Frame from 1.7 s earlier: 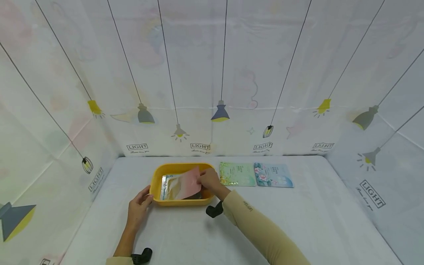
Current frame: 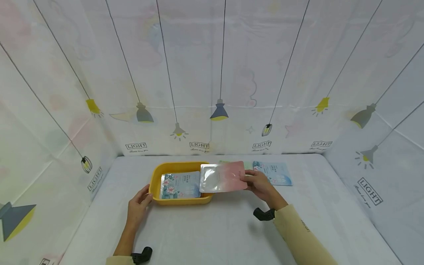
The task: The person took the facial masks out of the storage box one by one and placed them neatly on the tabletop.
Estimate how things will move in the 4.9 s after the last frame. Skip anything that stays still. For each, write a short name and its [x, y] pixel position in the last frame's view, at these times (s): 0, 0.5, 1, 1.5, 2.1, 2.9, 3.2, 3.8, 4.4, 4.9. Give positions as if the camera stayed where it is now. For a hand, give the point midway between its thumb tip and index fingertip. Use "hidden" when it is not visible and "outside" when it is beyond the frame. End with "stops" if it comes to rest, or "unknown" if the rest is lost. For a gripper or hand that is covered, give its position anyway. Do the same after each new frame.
pink and silver facial mask packet: [223, 177] [238, 184] [241, 191] [241, 196] stops
right hand: [244, 173] [260, 180] [262, 187] [261, 192] [261, 196] [262, 184] [252, 176] [229, 166] [212, 166] [206, 170]

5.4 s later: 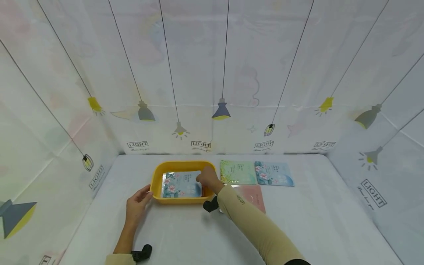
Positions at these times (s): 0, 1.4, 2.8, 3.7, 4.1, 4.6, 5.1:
blue floral facial mask packet: [182, 185] [177, 184] [186, 175] [212, 171] [229, 175] [248, 179] [267, 186]
right hand: [204, 179] [195, 179] [206, 169] [232, 166] [249, 169] [269, 174] [287, 181]

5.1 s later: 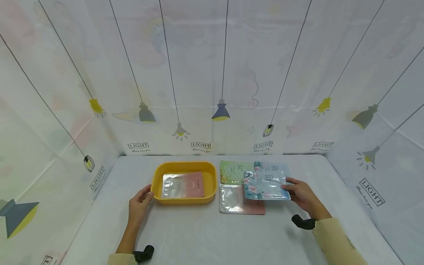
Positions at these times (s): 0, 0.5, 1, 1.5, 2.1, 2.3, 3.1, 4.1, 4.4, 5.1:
blue floral facial mask packet: [266, 185] [280, 192] [285, 197] stops
right hand: [286, 180] [299, 188] [304, 192] [305, 196] [306, 197] [307, 194] [286, 176] [241, 164] [231, 162] [213, 163]

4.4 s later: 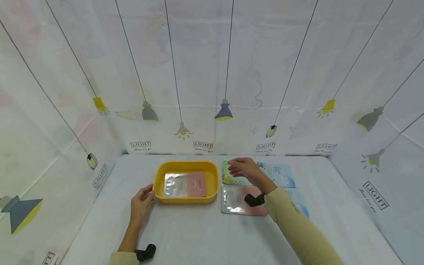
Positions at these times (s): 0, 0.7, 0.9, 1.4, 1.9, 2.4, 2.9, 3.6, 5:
right hand: [233, 162] [215, 163] [212, 164] [207, 168] [205, 181] [204, 183] [203, 184] [202, 178] [204, 172]

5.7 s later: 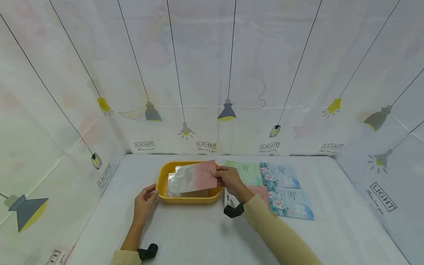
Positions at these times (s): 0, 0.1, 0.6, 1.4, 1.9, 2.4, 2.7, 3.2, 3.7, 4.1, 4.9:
pink and silver facial mask packet: [195, 177] [198, 178] [212, 180] [241, 200] [249, 221] [251, 233] [250, 235] stops
right hand: [218, 170] [221, 171] [236, 173] [267, 195] [274, 216] [275, 227] [276, 230] [280, 221] [273, 189] [261, 174] [239, 158]

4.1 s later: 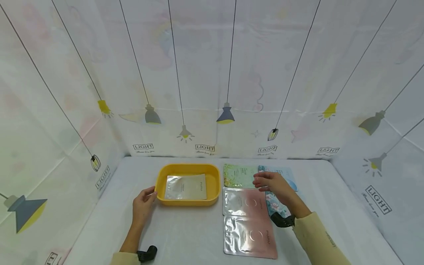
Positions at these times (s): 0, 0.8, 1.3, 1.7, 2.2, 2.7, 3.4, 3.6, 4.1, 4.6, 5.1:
right hand: [259, 176] [238, 160] [220, 163] [211, 168] [207, 178] [208, 185] [205, 185] [205, 184] [204, 180] [203, 179] [205, 175]

